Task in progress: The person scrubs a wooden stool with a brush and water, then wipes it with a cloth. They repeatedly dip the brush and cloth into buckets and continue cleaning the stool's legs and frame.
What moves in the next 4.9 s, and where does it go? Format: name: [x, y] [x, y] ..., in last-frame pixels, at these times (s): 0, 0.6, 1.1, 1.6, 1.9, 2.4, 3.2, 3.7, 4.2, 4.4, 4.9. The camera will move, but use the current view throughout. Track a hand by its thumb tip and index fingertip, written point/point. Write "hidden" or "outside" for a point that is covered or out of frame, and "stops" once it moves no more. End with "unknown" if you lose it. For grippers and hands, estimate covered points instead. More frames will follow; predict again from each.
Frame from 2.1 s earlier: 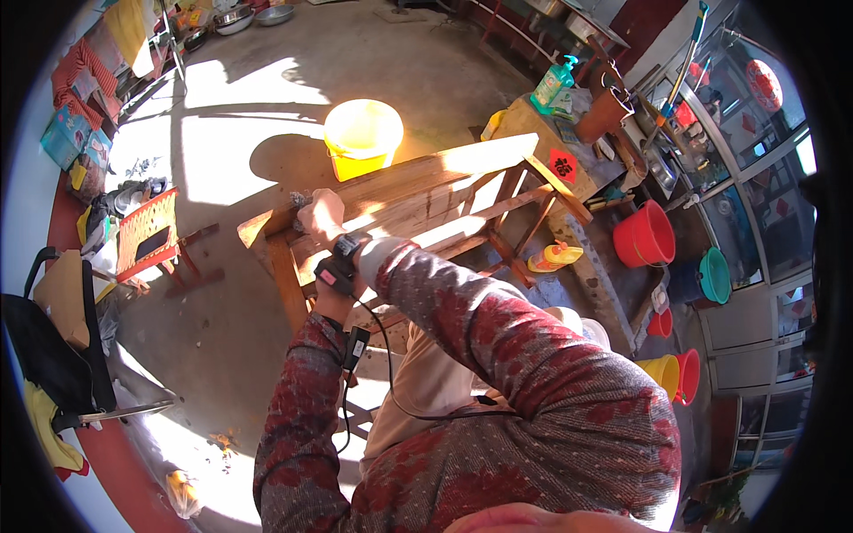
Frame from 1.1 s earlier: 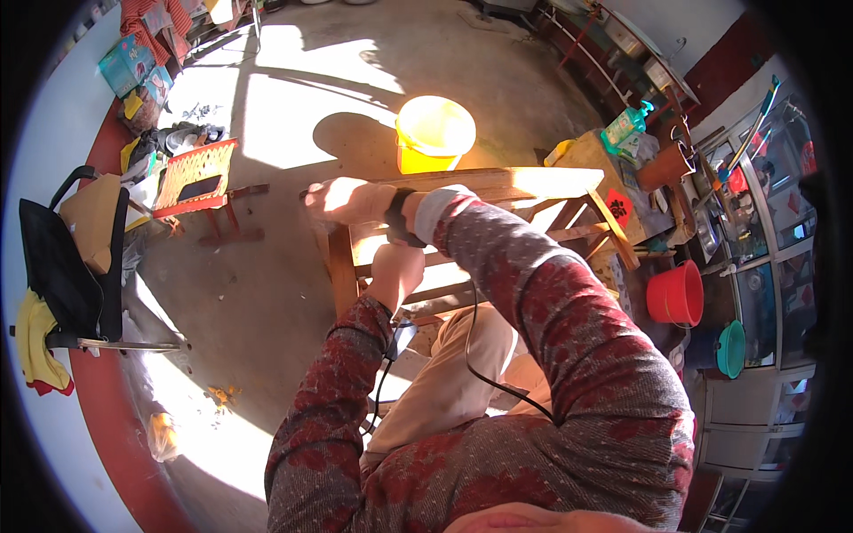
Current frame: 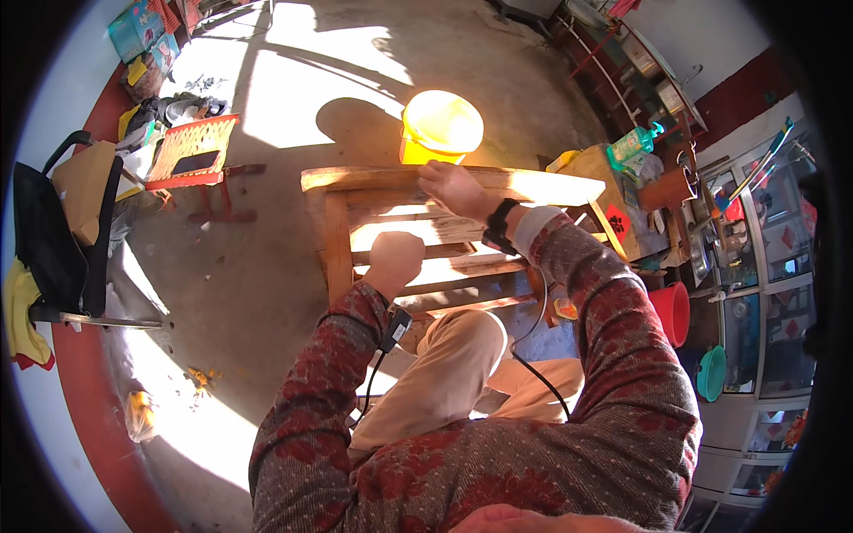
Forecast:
wooden stool: [448, 240] [450, 245] [448, 257] [450, 260] [449, 260] [448, 257] [447, 261] [449, 258] [449, 263] [449, 261] [459, 265]
steel wool scrubber: hidden [492, 170] [424, 182] [395, 192] [390, 189] [370, 194] [372, 202] [344, 192] [339, 207] [393, 213] [447, 190]
left hand: [414, 255]/[408, 255] [416, 267]/[412, 267] [416, 278]/[413, 279] [414, 281]/[412, 283] [417, 286]/[415, 284] [418, 287]/[415, 286] [421, 294]/[418, 297] [415, 292]/[412, 294] [417, 298]/[415, 300] [423, 293]/[421, 291] [414, 289]/[411, 288]
right hand: [430, 197]/[431, 190] [492, 179]/[497, 175] [429, 188]/[429, 183] [408, 194]/[405, 187] [408, 192]/[404, 185] [390, 193]/[390, 187] [382, 205]/[377, 198] [357, 194]/[355, 187] [357, 205]/[351, 200] [394, 210]/[393, 202] [455, 194]/[453, 186]

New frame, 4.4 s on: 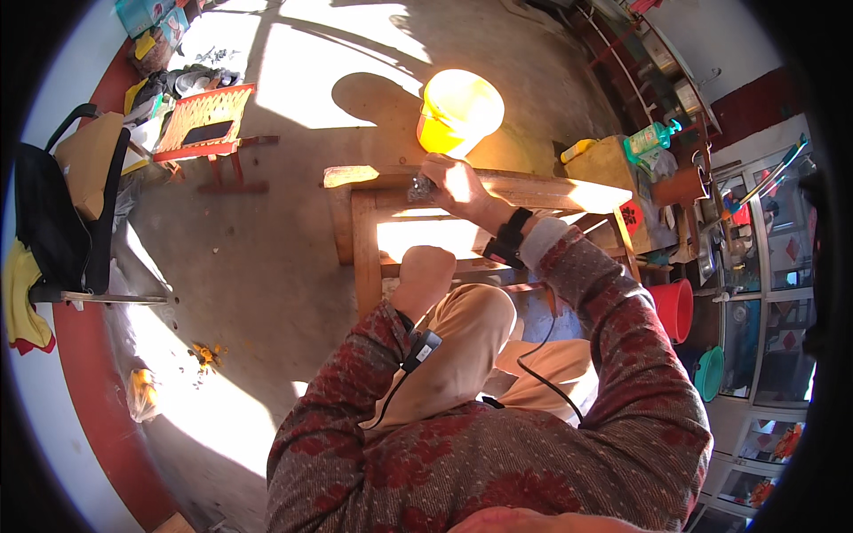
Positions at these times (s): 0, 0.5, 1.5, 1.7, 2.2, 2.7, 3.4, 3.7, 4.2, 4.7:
wooden stool: [472, 240] [481, 245] [500, 248] [498, 247] [506, 243] [496, 245] [483, 242] [473, 240] stops
steel wool scrubber: [420, 188] [473, 169] [486, 170] [555, 169] [598, 179] [575, 180] [388, 174] [454, 170] [446, 174] [466, 177]
left hand: [444, 271]/[442, 269] [435, 266]/[432, 266] [425, 267]/[421, 266] [424, 267]/[420, 266] [423, 269]/[417, 267] [424, 267]/[422, 267] [436, 266]/[430, 266] [438, 271]/[434, 269] [438, 278]/[435, 277] [441, 278]/[438, 278]
right hand: [421, 185]/[421, 178] [481, 173]/[479, 165] [495, 180]/[494, 175] [554, 175]/[554, 171] [585, 182]/[586, 177] [571, 184]/[573, 178] [405, 178]/[408, 168] [457, 173]/[456, 167] [447, 173]/[448, 169] [464, 179]/[465, 174]

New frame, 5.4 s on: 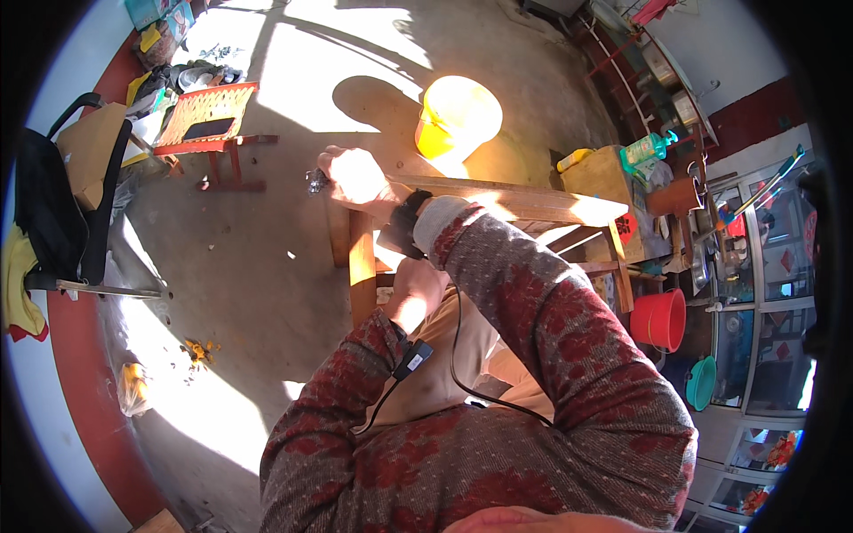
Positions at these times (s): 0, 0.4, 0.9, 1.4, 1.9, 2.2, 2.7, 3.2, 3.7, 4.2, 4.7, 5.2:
wooden stool: [469, 245] [469, 243] [472, 247] [470, 251] [478, 246] [479, 241] [485, 235] [494, 218] [492, 222] [493, 230] stops
steel wool scrubber: [316, 180] [357, 179] [351, 179] [549, 188] [539, 183] [636, 231] [514, 444] hidden hidden hidden hidden hidden
left hand: [433, 281]/[432, 284] [435, 281]/[432, 284] [433, 278]/[431, 279] [426, 277]/[421, 275] [419, 271]/[412, 268] [415, 267]/[408, 262] [413, 251]/[401, 243] [408, 245]/[398, 235] [406, 265]/[395, 254] [412, 263]/[402, 257] [409, 262]/[398, 253] [398, 273]/[387, 259]
right hand: [345, 181]/[344, 172] [376, 181]/[374, 172] [377, 179]/[370, 169] [545, 190]/[545, 182] [540, 192]/[542, 186] [629, 234]/[633, 230] [513, 448]/[518, 446] [453, 439]/[457, 434] [452, 423]/[451, 422] [478, 441]/[480, 437] [483, 439]/[485, 435] [487, 443]/[488, 443]

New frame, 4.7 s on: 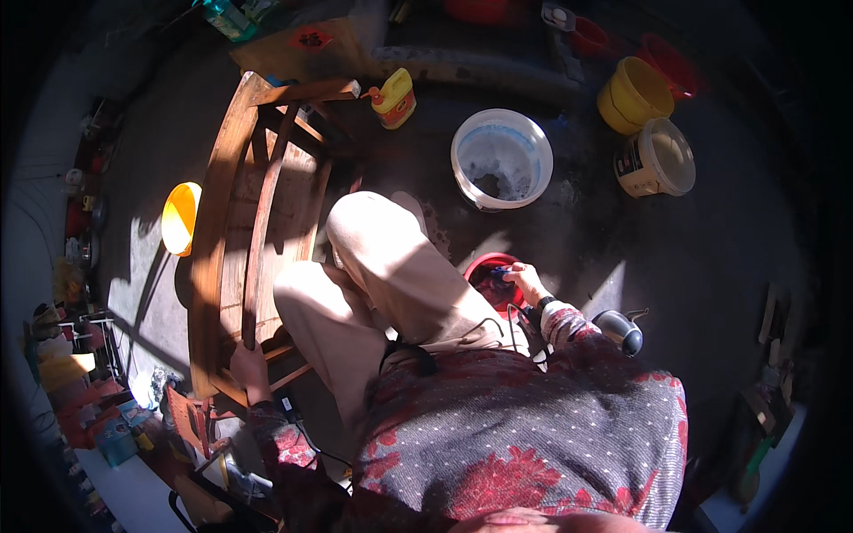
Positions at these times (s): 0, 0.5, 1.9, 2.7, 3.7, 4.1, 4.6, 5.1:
wooden stool: [261, 229] [262, 230] [283, 230] stops
blue cloth: [500, 277] [510, 278] [517, 209] [508, 197] [511, 107] [500, 130] [501, 130] [510, 135]
left hand: [253, 341]/[247, 346] [264, 346]/[254, 351] [369, 183]/[360, 165] [345, 174]/[339, 162] [507, 140]/[501, 117] [479, 117]/[506, 127] [511, 161]/[515, 149] [515, 147]/[518, 146]
right hand: [505, 279]/[504, 273] [513, 276]/[515, 274] [502, 201]/[498, 183] [496, 181]/[490, 174] [525, 114]/[520, 89] [519, 137]/[508, 122] [496, 141]/[500, 121] [495, 140]/[500, 127]

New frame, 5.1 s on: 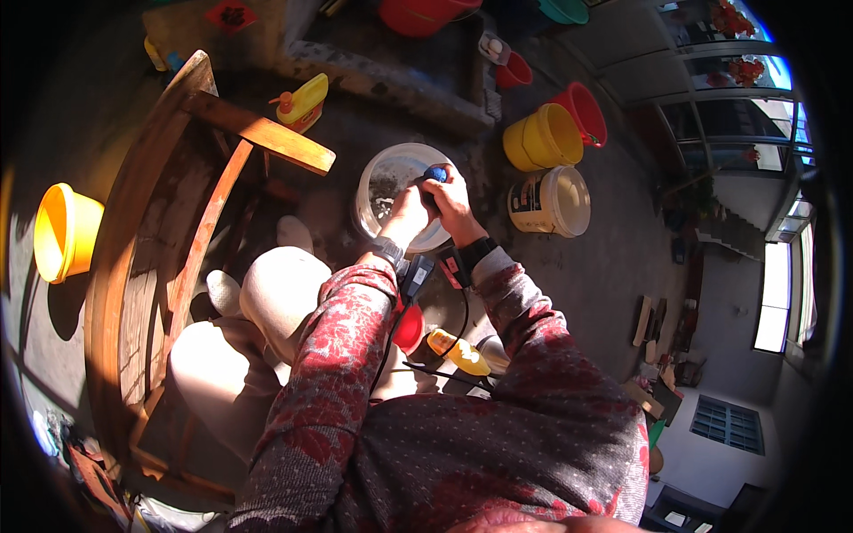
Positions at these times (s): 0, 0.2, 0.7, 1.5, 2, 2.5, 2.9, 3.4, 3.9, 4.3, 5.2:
wooden stool: [171, 256] [171, 256] [171, 256] [171, 256] [171, 256] [180, 275] [189, 275] [181, 270] [173, 267] [174, 265] [174, 258]
blue cloth: [435, 176] [424, 174] [437, 173] [424, 166] [308, 80] [203, 92] [182, 130] [114, 285] [104, 443] [112, 435] [205, 53]
left hand: [435, 188]/[435, 185] [428, 196]/[432, 198] [436, 205]/[432, 205] [428, 193]/[407, 158] [96, 360]/[50, 353] [170, 459]/[159, 455] [168, 441]/[166, 445] [150, 431]/[151, 436] [148, 430]/[146, 439] [143, 427]/[139, 438] [132, 434]/[134, 434]
right hand: [422, 182]/[428, 167] [439, 203]/[442, 147] [431, 196]/[429, 181] [435, 193]/[423, 161] [321, 84]/[322, 63] [216, 93]/[212, 75] [181, 149]/[170, 134] [118, 286]/[115, 280] [109, 434]/[91, 437] [114, 422]/[108, 428] [228, 30]/[215, 20]

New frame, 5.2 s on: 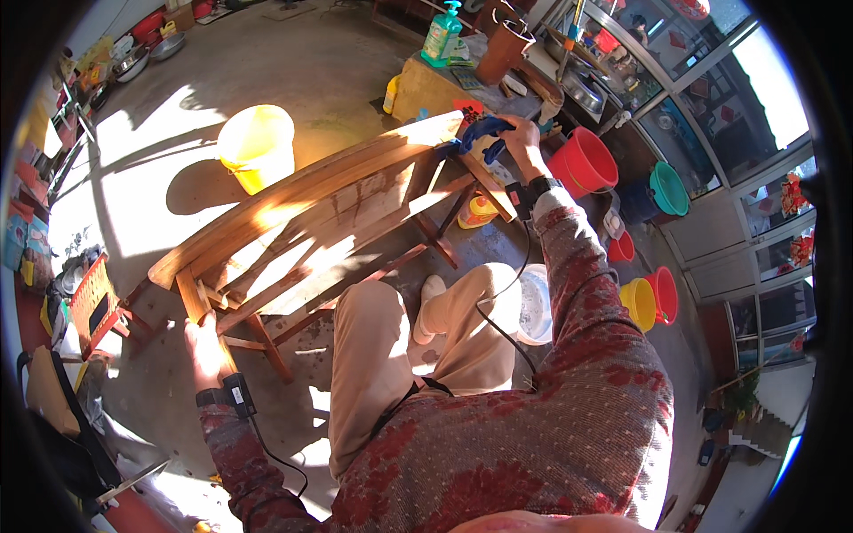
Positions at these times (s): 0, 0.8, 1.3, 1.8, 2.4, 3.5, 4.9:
wooden stool: [339, 243] [334, 239] [329, 240] [330, 244] [325, 245] [307, 248] [340, 233]
blue cloth: [480, 135] [461, 152] [441, 153] [393, 176] [228, 272] [187, 318] [488, 152]
left hand: [209, 309]/[203, 313] [208, 306]/[203, 309] [210, 308]/[205, 311] [216, 311]/[205, 318] [229, 311]/[211, 315] [202, 344]/[215, 335] [203, 332]/[202, 324]
right hand: [500, 132]/[494, 120] [469, 138]/[472, 136] [442, 143]/[451, 135] [390, 162]/[392, 160] [223, 251]/[222, 259] [202, 337]/[190, 325] [503, 155]/[508, 142]

